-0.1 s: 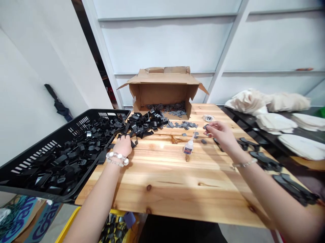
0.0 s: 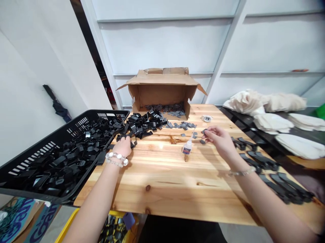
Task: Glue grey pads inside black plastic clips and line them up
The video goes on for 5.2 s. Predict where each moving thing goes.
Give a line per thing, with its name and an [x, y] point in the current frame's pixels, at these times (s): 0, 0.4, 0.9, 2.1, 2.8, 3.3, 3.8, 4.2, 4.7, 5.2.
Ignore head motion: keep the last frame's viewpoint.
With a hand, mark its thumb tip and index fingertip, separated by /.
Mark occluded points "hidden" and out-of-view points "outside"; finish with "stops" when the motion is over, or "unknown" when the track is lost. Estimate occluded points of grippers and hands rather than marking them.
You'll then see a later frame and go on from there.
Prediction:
black plastic clip: hidden [133, 146] [134, 137] [171, 154] [174, 159] [177, 163] [171, 157] [171, 157] [172, 161] [177, 173]
small grey pad: [204, 132] [199, 139] [199, 139] [178, 159] [178, 163] [176, 166] [172, 159] [171, 159] [173, 163] [178, 171]
white glue bottle: [187, 147] [187, 147] [187, 147] [187, 147] [187, 147] [187, 147] [187, 147] [194, 141] [215, 137] [214, 142]
left hand: [126, 145]/[129, 141] [127, 146]/[132, 143] [134, 141]/[134, 137] [175, 159]/[179, 158] [175, 164]/[181, 162] [178, 170]/[183, 160] [172, 156]/[175, 159] [172, 156]/[174, 159] [174, 160]/[176, 164] [180, 171]/[182, 177]
right hand: [203, 131]/[207, 131] [199, 139]/[202, 140] [198, 139]/[201, 141] [183, 164]/[180, 161] [183, 165]/[180, 162] [179, 165]/[179, 166] [190, 149]/[195, 141] [190, 147]/[191, 144] [217, 131]/[220, 138] [212, 139]/[215, 139]

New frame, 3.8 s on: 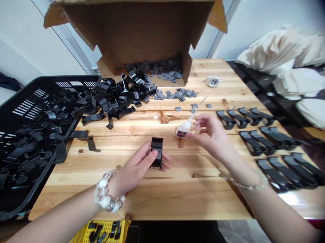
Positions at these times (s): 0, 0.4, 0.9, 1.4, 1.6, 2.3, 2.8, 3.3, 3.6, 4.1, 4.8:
black plastic clip: [156, 152] [157, 151] [159, 156] [166, 172] [167, 173] [167, 173] [167, 174] [167, 174] [167, 173] [164, 174] [165, 175]
small grey pad: [158, 155] [158, 154] [160, 157] [168, 169] [169, 169] [169, 169] [169, 169] [169, 169] [169, 169] [166, 173] [166, 175]
white glue bottle: [183, 129] [193, 123] [233, 119] [234, 131] [234, 134] [233, 134] [231, 135] [231, 134] [231, 135] [232, 136] [228, 139]
left hand: [158, 151]/[163, 152] [158, 151]/[162, 151] [161, 155]/[165, 157] [170, 171]/[173, 175] [170, 172]/[175, 175] [170, 172]/[176, 173] [169, 172]/[176, 174] [170, 172]/[176, 174] [169, 172]/[175, 173] [169, 171]/[170, 177] [169, 172]/[173, 175]
right hand: [186, 134]/[195, 122] [187, 132]/[188, 127] [241, 108]/[242, 120] [231, 125]/[236, 123] [230, 127]/[235, 127] [229, 128]/[233, 127] [226, 128]/[230, 128] [227, 128]/[232, 128] [227, 129]/[231, 128] [228, 129]/[229, 128] [220, 134]/[224, 133]

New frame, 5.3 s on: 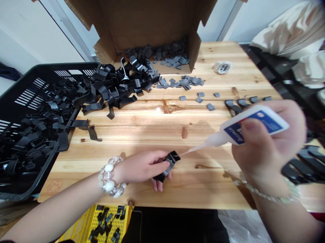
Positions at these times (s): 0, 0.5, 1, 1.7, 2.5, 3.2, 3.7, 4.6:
black plastic clip: [168, 165] [159, 144] [159, 142] [160, 141] [168, 147] [170, 148] [168, 147] [170, 151]
small grey pad: [169, 164] [160, 143] [160, 142] [161, 142] [167, 154] [169, 154] [184, 136] [171, 145]
white glue bottle: [250, 126] [224, 113] [199, 116] [185, 123] stops
left hand: [173, 163]/[174, 168] [161, 140]/[163, 145] [162, 140]/[162, 143] [164, 142]/[166, 140] [166, 158]/[173, 143] [169, 159]/[177, 146] [169, 151]/[174, 146] [170, 155]/[175, 148]
right hand: [247, 119]/[250, 119] [226, 100]/[222, 105] [202, 111]/[195, 115] [182, 132]/[187, 121] [179, 158]/[174, 155] [177, 159]/[173, 156] [185, 137]/[186, 134] [175, 146]/[183, 147]

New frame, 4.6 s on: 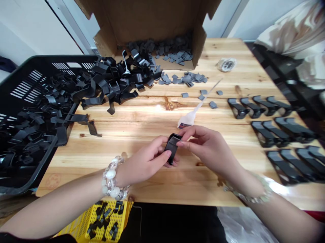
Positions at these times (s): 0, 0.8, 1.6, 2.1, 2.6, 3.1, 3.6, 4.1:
black plastic clip: [172, 148] [173, 148] [171, 146] [168, 162] [165, 160] [162, 148] [180, 133] [251, 133]
small grey pad: [173, 142] [175, 143] [172, 139] [167, 146] [166, 148] [161, 138] [174, 121] [246, 125]
left hand: [172, 152]/[177, 145] [172, 157]/[178, 145] [172, 148]/[176, 143] [173, 150]/[172, 151] [171, 147]/[163, 151] [166, 137]/[162, 142] [157, 127]/[164, 134] [160, 128]/[162, 139]
right hand: [177, 143]/[185, 144] [176, 144]/[181, 140] [178, 144]/[174, 134] [172, 148]/[175, 152] [180, 142]/[177, 143] [171, 165]/[168, 150] [192, 149]/[189, 140] [261, 137]/[260, 137]

